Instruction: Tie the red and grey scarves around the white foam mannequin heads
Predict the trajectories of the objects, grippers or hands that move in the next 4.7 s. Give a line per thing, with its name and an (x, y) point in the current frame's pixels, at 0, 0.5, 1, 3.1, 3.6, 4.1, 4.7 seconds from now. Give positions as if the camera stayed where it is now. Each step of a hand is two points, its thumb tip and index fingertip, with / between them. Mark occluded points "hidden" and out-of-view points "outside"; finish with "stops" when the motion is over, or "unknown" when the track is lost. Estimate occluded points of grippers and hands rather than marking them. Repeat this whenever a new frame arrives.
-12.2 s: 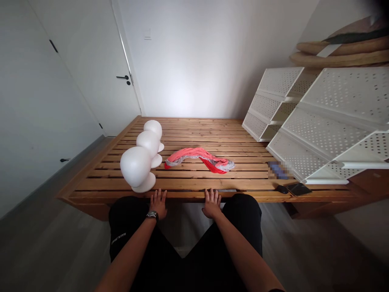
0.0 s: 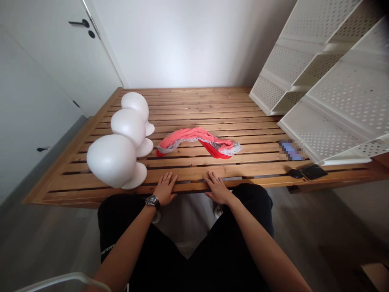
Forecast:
white foam mannequin head: (115, 162) (115, 162) (115, 162) (117, 169) (187, 143) (189, 144) (190, 141)
coral-red scarf: (193, 133) (193, 133) (193, 133) (193, 133) (193, 133) (193, 133) (207, 135)

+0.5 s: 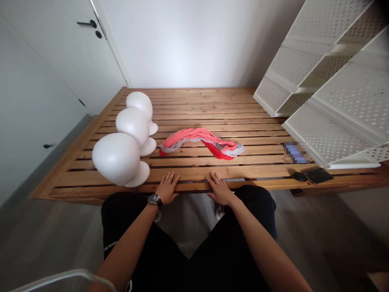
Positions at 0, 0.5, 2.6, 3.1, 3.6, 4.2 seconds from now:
white foam mannequin head: (119, 161) (119, 161) (122, 167) (191, 143) (193, 144) (194, 141)
coral-red scarf: (196, 134) (196, 134) (196, 134) (196, 134) (196, 134) (210, 136)
left hand: (177, 193)/(179, 176) (177, 193)/(179, 176) (145, 175)/(134, 168) (198, 158)/(184, 152) (194, 170)/(178, 158) (172, 143)/(169, 140)

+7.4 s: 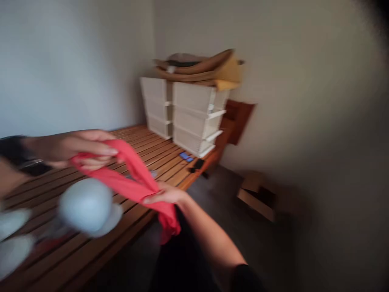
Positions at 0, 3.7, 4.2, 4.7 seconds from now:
white foam mannequin head: (89, 208) (75, 231) (75, 233) (101, 187)

